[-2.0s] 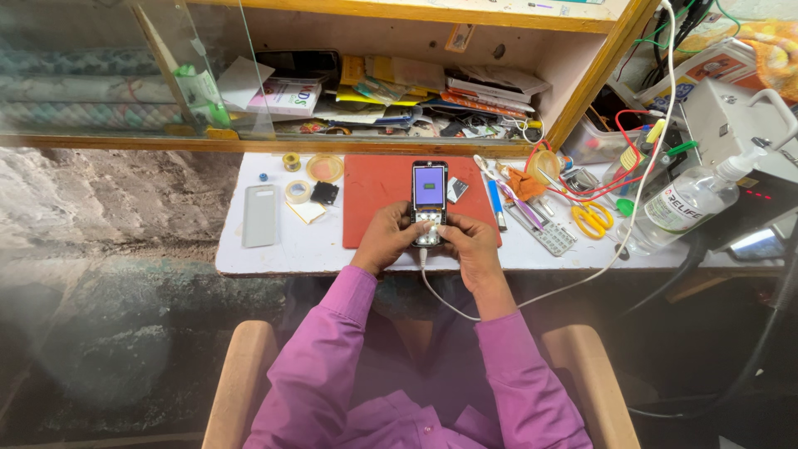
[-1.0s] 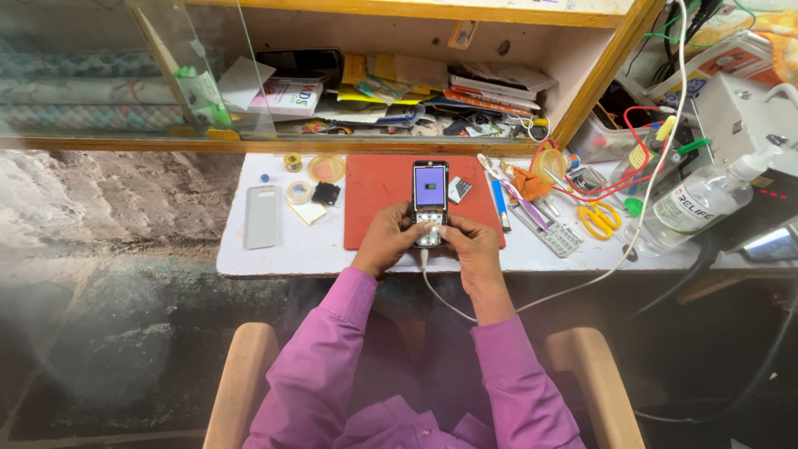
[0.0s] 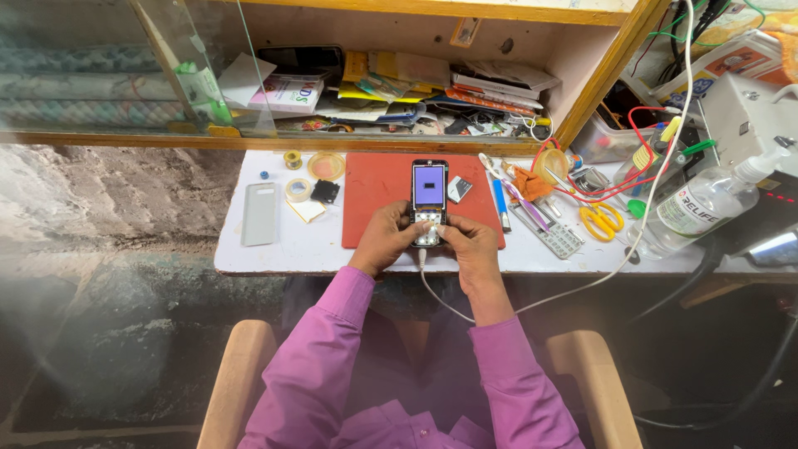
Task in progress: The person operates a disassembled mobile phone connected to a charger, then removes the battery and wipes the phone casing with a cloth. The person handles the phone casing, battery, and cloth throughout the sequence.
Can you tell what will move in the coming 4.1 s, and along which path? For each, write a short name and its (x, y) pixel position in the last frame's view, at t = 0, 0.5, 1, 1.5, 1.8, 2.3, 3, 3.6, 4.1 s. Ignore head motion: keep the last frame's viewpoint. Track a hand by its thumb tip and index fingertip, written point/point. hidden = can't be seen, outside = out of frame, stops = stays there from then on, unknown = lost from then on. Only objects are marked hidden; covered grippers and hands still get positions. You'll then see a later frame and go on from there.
right hand: (441, 228)/(436, 217) (441, 228)/(435, 219) (441, 228)/(435, 220) (441, 228)/(435, 220) (442, 228)/(436, 220) (441, 228)/(436, 219) (484, 229)/(468, 229) (442, 360)/(453, 385) (435, 364)/(449, 385)

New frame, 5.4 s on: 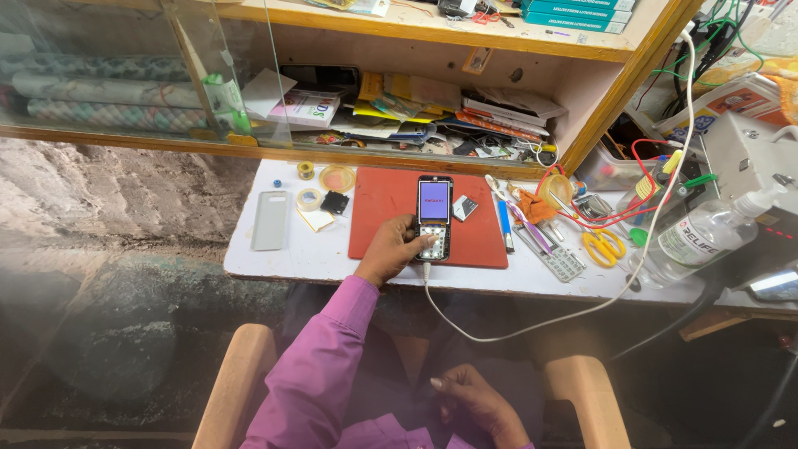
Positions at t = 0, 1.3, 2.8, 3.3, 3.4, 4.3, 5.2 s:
right hand: (435, 382)/(449, 405) (436, 383)/(451, 407) (451, 389)/(457, 401) (457, 251)/(460, 229) (452, 247)/(455, 225) (444, 255)/(437, 251) (428, 256)/(419, 262)

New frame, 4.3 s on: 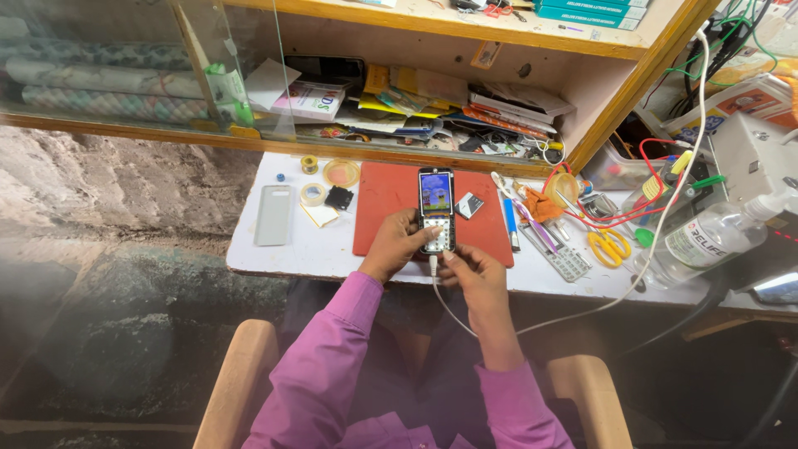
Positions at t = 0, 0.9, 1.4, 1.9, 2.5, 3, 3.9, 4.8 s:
right hand: (449, 252)/(442, 248) (433, 253)/(423, 260) (464, 246)/(462, 239) (448, 239)/(446, 222) stops

